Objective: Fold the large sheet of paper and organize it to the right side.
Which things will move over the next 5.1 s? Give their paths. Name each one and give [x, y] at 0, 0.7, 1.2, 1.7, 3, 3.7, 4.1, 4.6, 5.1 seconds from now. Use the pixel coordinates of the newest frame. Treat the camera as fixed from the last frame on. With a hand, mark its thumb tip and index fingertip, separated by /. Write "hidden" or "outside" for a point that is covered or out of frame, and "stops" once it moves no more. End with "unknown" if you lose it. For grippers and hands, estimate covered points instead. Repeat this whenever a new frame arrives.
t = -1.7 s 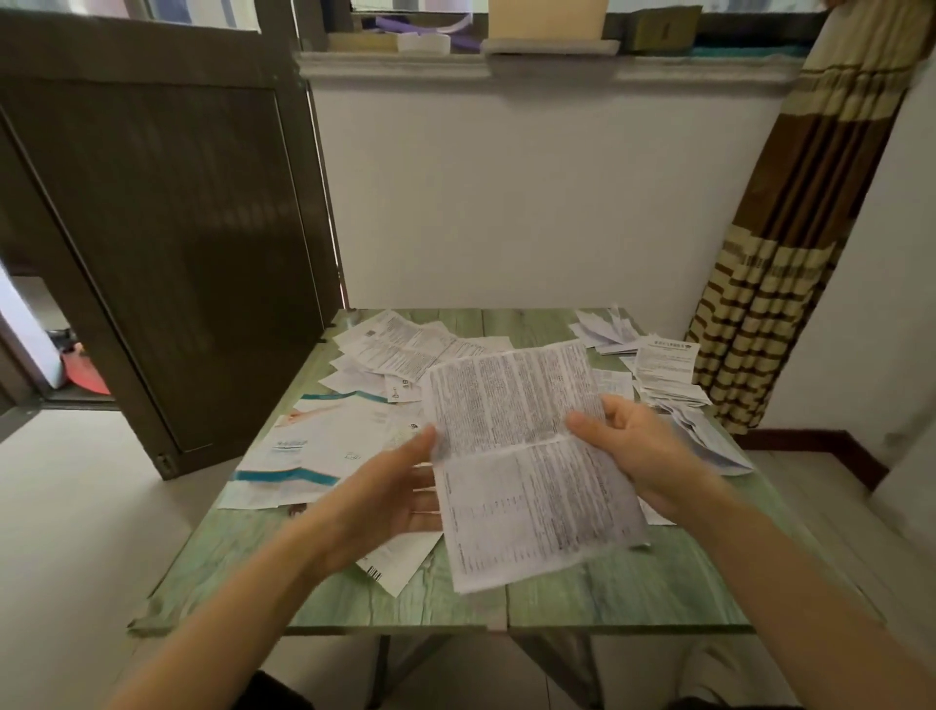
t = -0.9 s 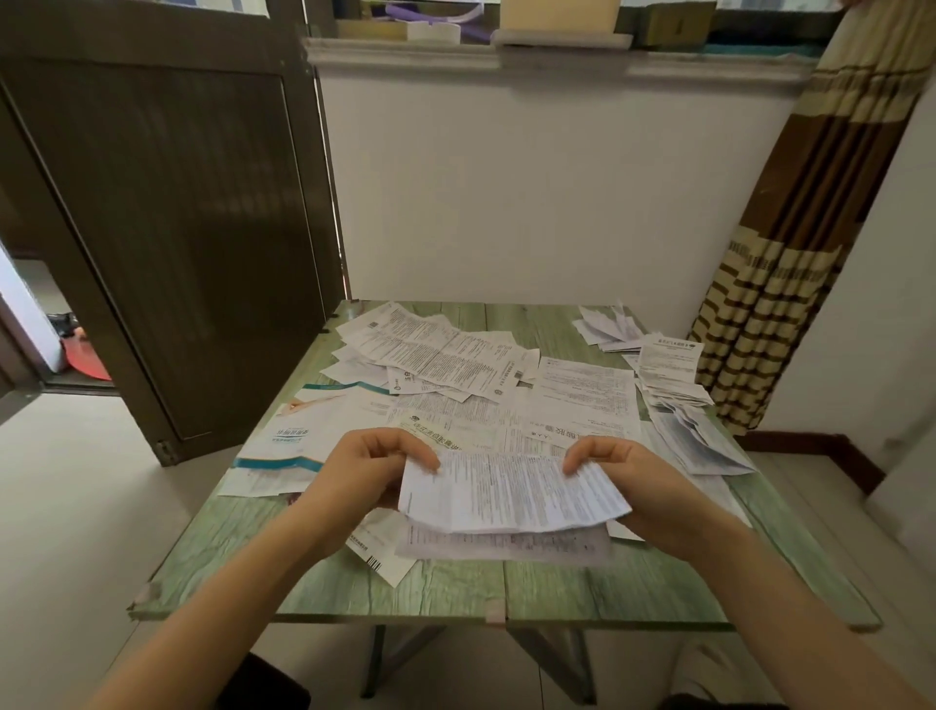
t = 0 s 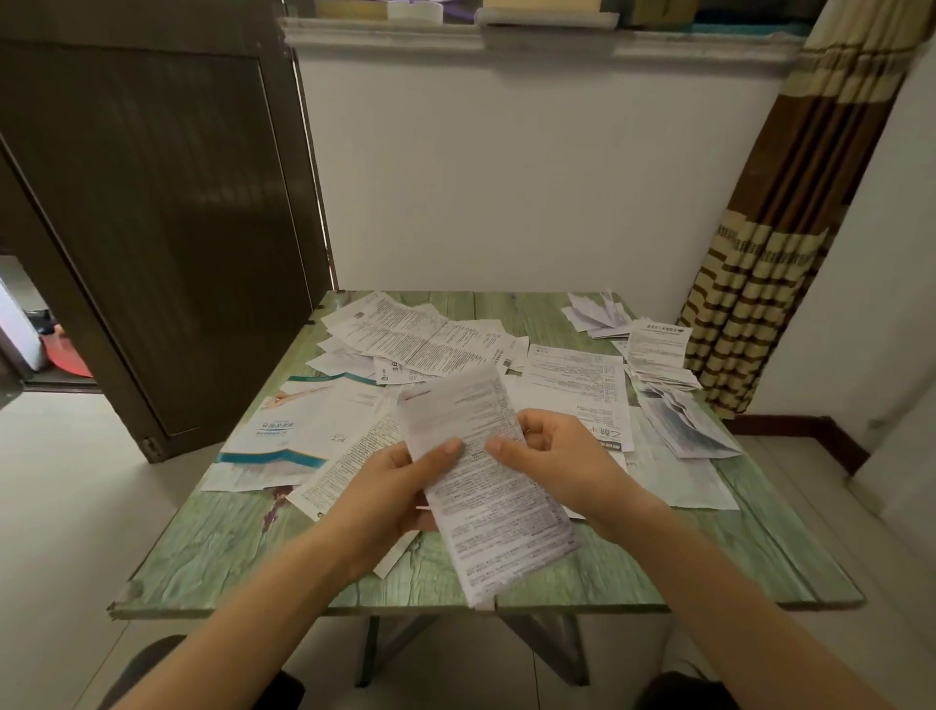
densely printed white leaflet: [483, 483] [485, 534] [440, 478] [497, 518] [503, 478] [511, 494] [500, 484] [499, 473] [513, 500]
left hand: [459, 440]/[477, 441] [461, 432]/[472, 441] [403, 405]/[421, 417] [455, 446]/[466, 438] [477, 460]/[493, 466] [461, 425]/[533, 467] [495, 470]/[513, 464] [503, 490]/[514, 491] [514, 520]/[524, 524]
right hand: [485, 440]/[480, 436] [483, 472]/[488, 483] [570, 466]/[571, 476] [490, 463]/[500, 473] [520, 464]/[501, 442] [534, 476]/[541, 488] [542, 436]/[514, 449] [525, 471]/[518, 471] [514, 466]/[490, 464]

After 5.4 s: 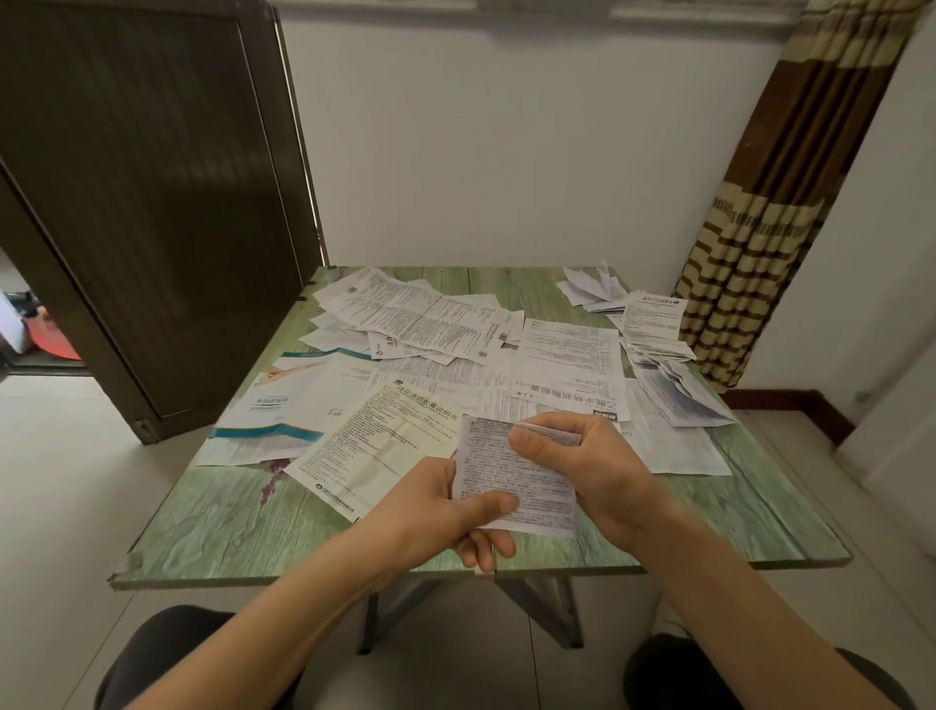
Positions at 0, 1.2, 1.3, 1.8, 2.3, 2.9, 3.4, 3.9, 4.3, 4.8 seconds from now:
densely printed white leaflet: [516, 477] [506, 493] [500, 492] [502, 497] [478, 475] [518, 495] [511, 482] [547, 451] [606, 433] [671, 396]
left hand: [515, 498]/[525, 505] [502, 420]/[496, 437] [497, 415]/[489, 438] [491, 411]/[485, 440] [468, 402]/[466, 430] [458, 432]/[461, 450] [498, 422]/[509, 437] [525, 437]/[536, 449] [584, 415]/[595, 413] [652, 372]/[662, 359]
right hand: [510, 439]/[500, 441] [494, 428]/[496, 444] [491, 431]/[495, 445] [519, 447]/[538, 459] [503, 414]/[498, 429] [529, 427]/[537, 441] [521, 422]/[528, 434] [585, 411]/[589, 426] [640, 423]/[645, 396] [703, 392]/[700, 389]

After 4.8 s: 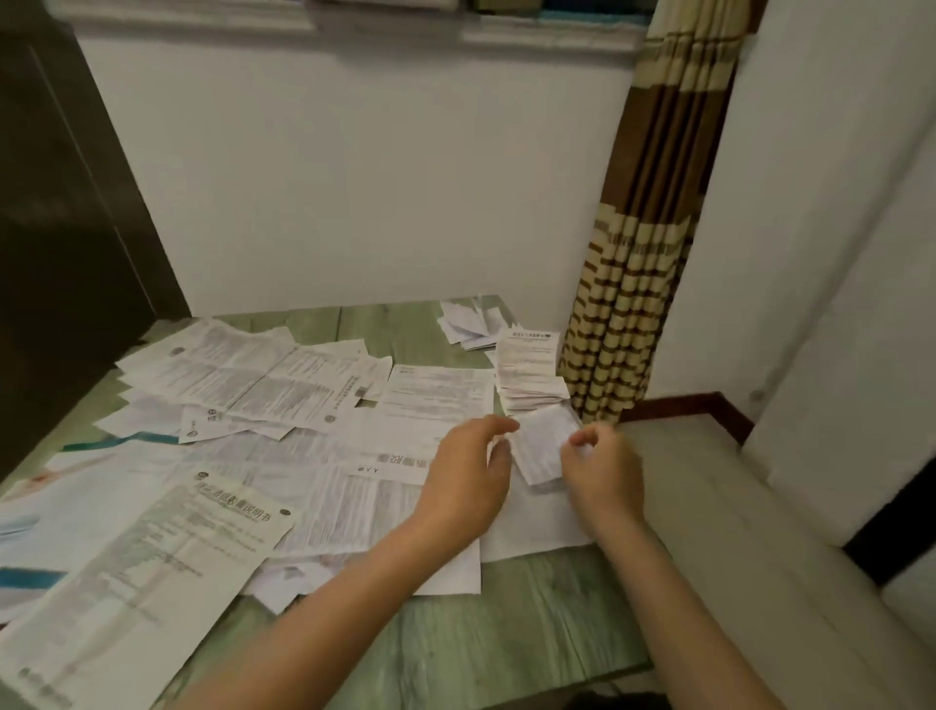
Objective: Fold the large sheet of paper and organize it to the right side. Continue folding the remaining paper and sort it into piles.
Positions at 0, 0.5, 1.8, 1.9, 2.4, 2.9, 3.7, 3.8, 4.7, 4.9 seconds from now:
white leaflet with large Chinese title: [424, 417] [424, 417] [432, 419] [431, 413] [336, 419] [352, 428] [334, 503] [329, 507] [353, 441] [351, 453]
left hand: [503, 430]/[517, 411] [537, 456]/[548, 439] [414, 458]/[423, 456] [389, 449]/[405, 453] [243, 327]/[261, 265] [301, 411]/[309, 417] [288, 439]/[285, 438] [295, 416]/[312, 417] [301, 441]/[321, 436] [286, 419]/[315, 427]
right hand: [571, 440]/[569, 437] [573, 441]/[568, 422] [563, 469]/[542, 459] [565, 469]/[544, 455] [356, 401]/[361, 385] [377, 405]/[375, 393] [365, 439]/[351, 433] [338, 476]/[340, 465] [380, 436]/[363, 420] [386, 436]/[361, 429]

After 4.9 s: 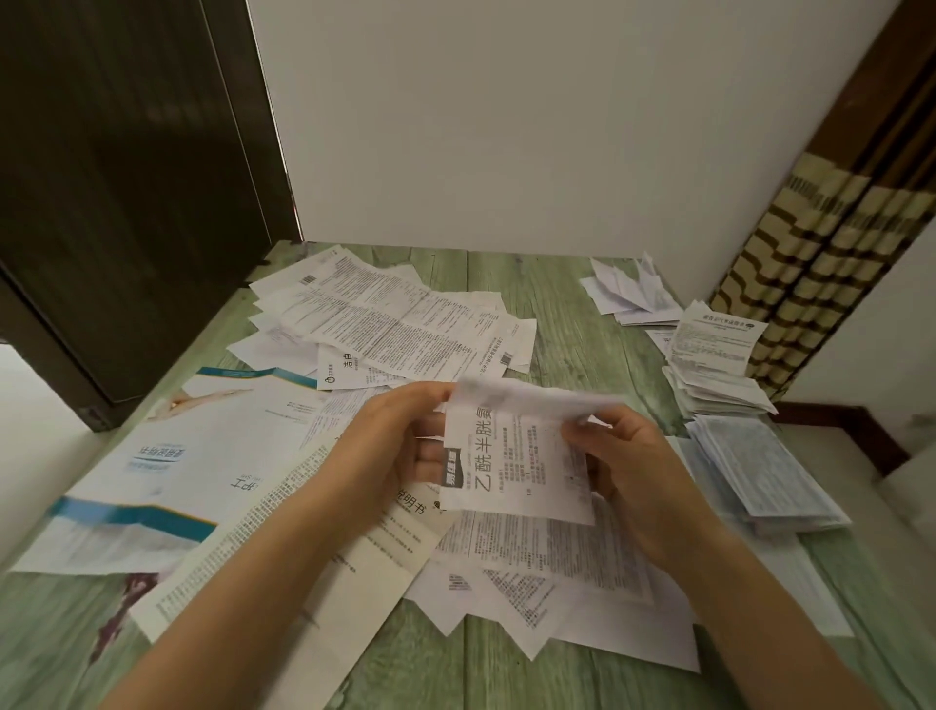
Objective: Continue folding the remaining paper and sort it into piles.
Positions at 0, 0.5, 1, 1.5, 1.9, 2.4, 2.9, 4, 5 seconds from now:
white leaflet with large Chinese title: [521, 448] [500, 468] [494, 475] [772, 450] [756, 468] [777, 466] stops
large creased white leaflet: [548, 545] [548, 545] [548, 545] [548, 545] [548, 545] [575, 504] [569, 436] [553, 448] [507, 430]
left hand: [447, 392]/[482, 409] [474, 423]/[490, 423] [468, 414]/[493, 422] [580, 421]/[616, 449] [621, 476]/[683, 484] [611, 656]/[552, 453] [532, 457]/[557, 491] [531, 513]/[543, 469] [346, 386]/[367, 378]
right hand: [560, 432]/[544, 424] [573, 414]/[536, 410] [556, 431]/[549, 439] [855, 472]/[864, 469] [792, 487]/[810, 508] [657, 453]/[671, 476] [640, 415]/[623, 409] [629, 358]/[621, 359] [623, 403]/[604, 379]

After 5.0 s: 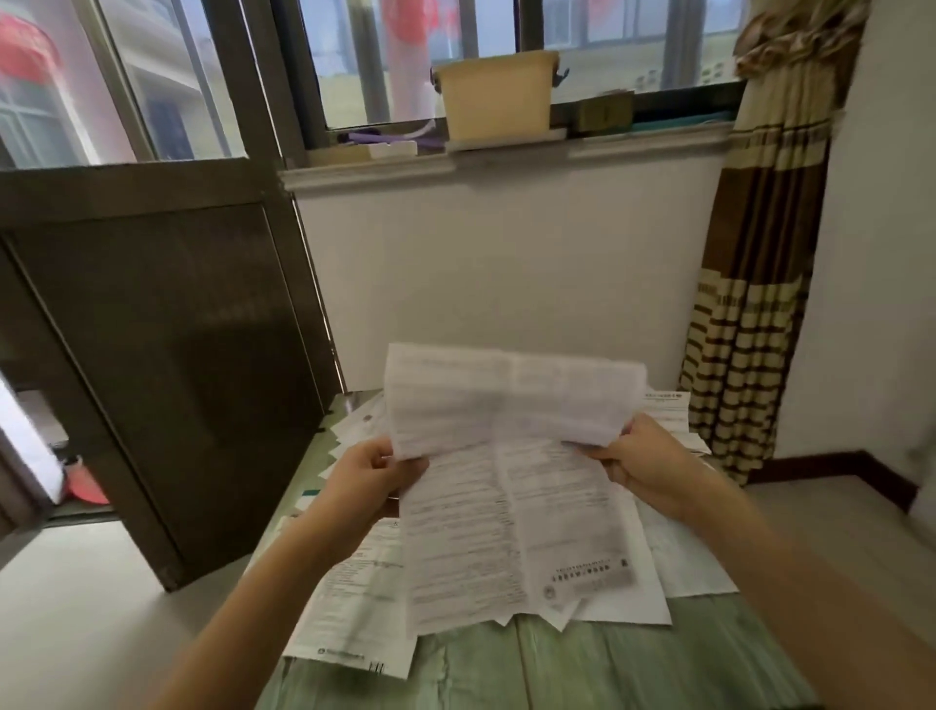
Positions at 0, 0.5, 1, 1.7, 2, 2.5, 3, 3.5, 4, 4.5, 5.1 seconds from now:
large creased white leaflet: [512, 476] [539, 600] [514, 530] [514, 554] [524, 580] [556, 599] [545, 603] [546, 606] [538, 601] stops
left hand: [426, 464]/[436, 458] [458, 487]/[477, 473] [455, 517]/[462, 514] [449, 535]/[464, 549] [463, 552]/[452, 521] [532, 580]/[499, 575] [533, 589]/[537, 585] [534, 593]/[541, 586] [534, 564]/[537, 528] [534, 562]/[538, 525] [511, 569]/[531, 548]
right hand: [574, 452]/[557, 439] [508, 540]/[501, 526] [525, 485]/[523, 473] [523, 523]/[529, 504] [539, 537]/[547, 530] [565, 547]/[581, 503] [560, 567]/[550, 534] [563, 522]/[559, 514] [572, 580]/[569, 526] [596, 660]/[589, 563] [563, 578]/[574, 559]

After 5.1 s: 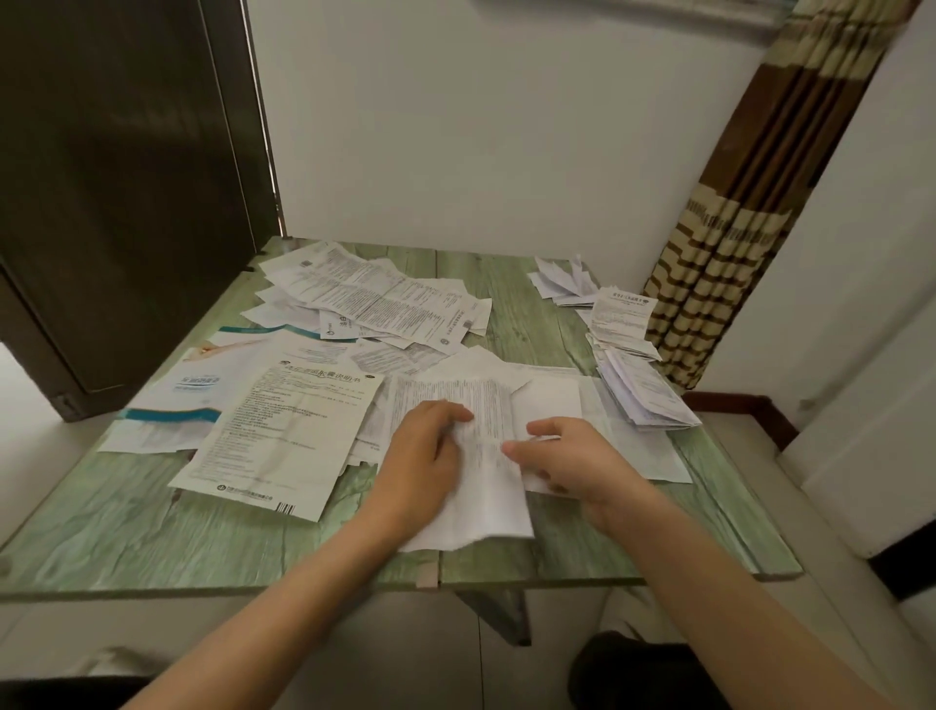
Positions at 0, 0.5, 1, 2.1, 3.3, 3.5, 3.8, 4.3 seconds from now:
large creased white leaflet: [464, 461] [475, 419] [495, 455] [486, 434] [508, 426] [503, 423] [531, 451] [523, 500]
left hand: [445, 429]/[470, 413] [415, 390]/[394, 359] [416, 409]/[443, 418] [452, 429]/[473, 417] [516, 431]/[523, 420] [517, 426]/[521, 410] [535, 450]/[541, 430] [528, 484]/[530, 482]
right hand: [498, 444]/[511, 430] [520, 422]/[515, 412] [547, 422]/[535, 420] [510, 435]/[488, 415] [566, 386]/[521, 424] [535, 417]/[514, 412] [541, 412]/[528, 410] [510, 454]/[512, 461]

